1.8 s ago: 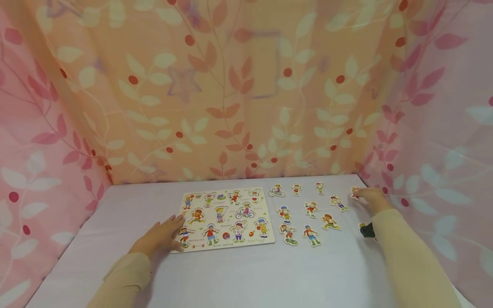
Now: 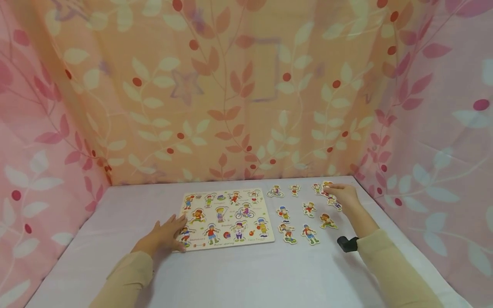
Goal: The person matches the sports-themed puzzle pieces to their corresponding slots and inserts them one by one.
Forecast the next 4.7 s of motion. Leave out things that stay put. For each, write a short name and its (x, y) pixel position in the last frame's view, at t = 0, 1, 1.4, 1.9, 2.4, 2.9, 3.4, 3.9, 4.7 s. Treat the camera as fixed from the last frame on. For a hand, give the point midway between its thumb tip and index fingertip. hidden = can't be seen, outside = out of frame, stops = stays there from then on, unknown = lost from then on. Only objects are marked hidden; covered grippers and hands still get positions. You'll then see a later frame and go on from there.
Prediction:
puzzle piece of child in red top and blue shorts: (327, 188) (302, 188) (291, 188) (278, 189) (263, 189) (252, 192) (242, 194) (230, 195) (215, 196)
right hand: (326, 189) (300, 188) (289, 189) (277, 190) (261, 191) (249, 194) (237, 195) (225, 196) (210, 198)

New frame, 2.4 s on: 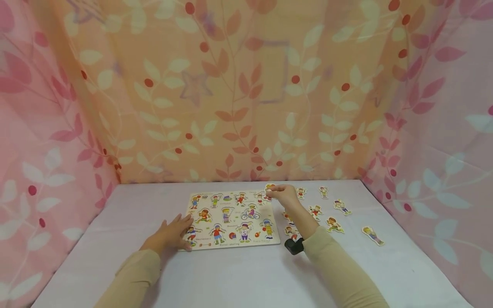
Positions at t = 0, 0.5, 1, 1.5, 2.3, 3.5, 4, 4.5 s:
puzzle piece of child in red top and blue shorts: (270, 191) (258, 193) (248, 195) (236, 196) (221, 196) (202, 199) (198, 199) (195, 201)
right hand: (267, 192) (255, 194) (243, 195) (231, 197) (217, 198) (196, 201) stops

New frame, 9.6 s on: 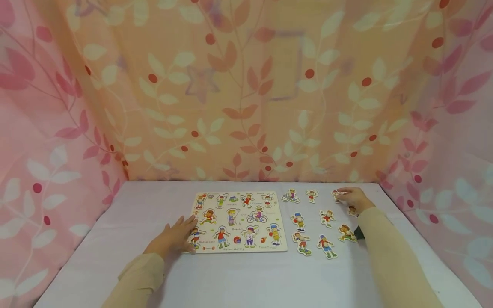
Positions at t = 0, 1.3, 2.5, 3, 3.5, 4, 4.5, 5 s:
puzzle piece of child in yellow-green outfit: (337, 196) (340, 188) (326, 191) (316, 191) (305, 194) (292, 194) (281, 195) (270, 198)
right hand: (337, 195) (338, 191) (324, 193) (315, 193) (304, 194) (290, 195) (279, 196) (268, 198)

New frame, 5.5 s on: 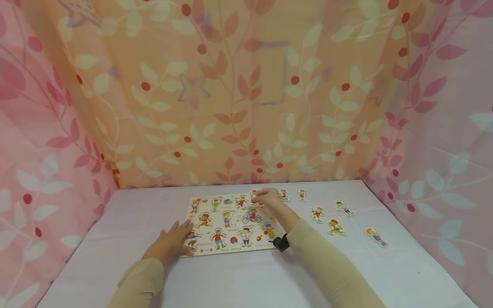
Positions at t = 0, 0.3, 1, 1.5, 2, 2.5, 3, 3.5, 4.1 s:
puzzle piece of child in yellow-green outfit: (254, 197) (250, 199) (237, 201) (228, 202) (223, 202) (218, 202) stops
right hand: (251, 199) (246, 200) (232, 202) (224, 203) (218, 203) (214, 203) (213, 206) (213, 207) (226, 196)

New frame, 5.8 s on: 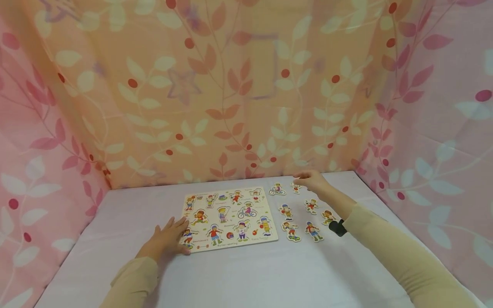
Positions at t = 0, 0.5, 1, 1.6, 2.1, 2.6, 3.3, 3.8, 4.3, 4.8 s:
puzzle piece of child in red top with green accents: (311, 206) (311, 206) (311, 206) (311, 206) (311, 205) (311, 205) (310, 200) (305, 199) (298, 197) (288, 196)
right hand: (293, 180) (306, 185) (311, 195) (312, 204) (311, 206) (312, 206) (311, 200) (305, 199) (296, 198) (288, 196)

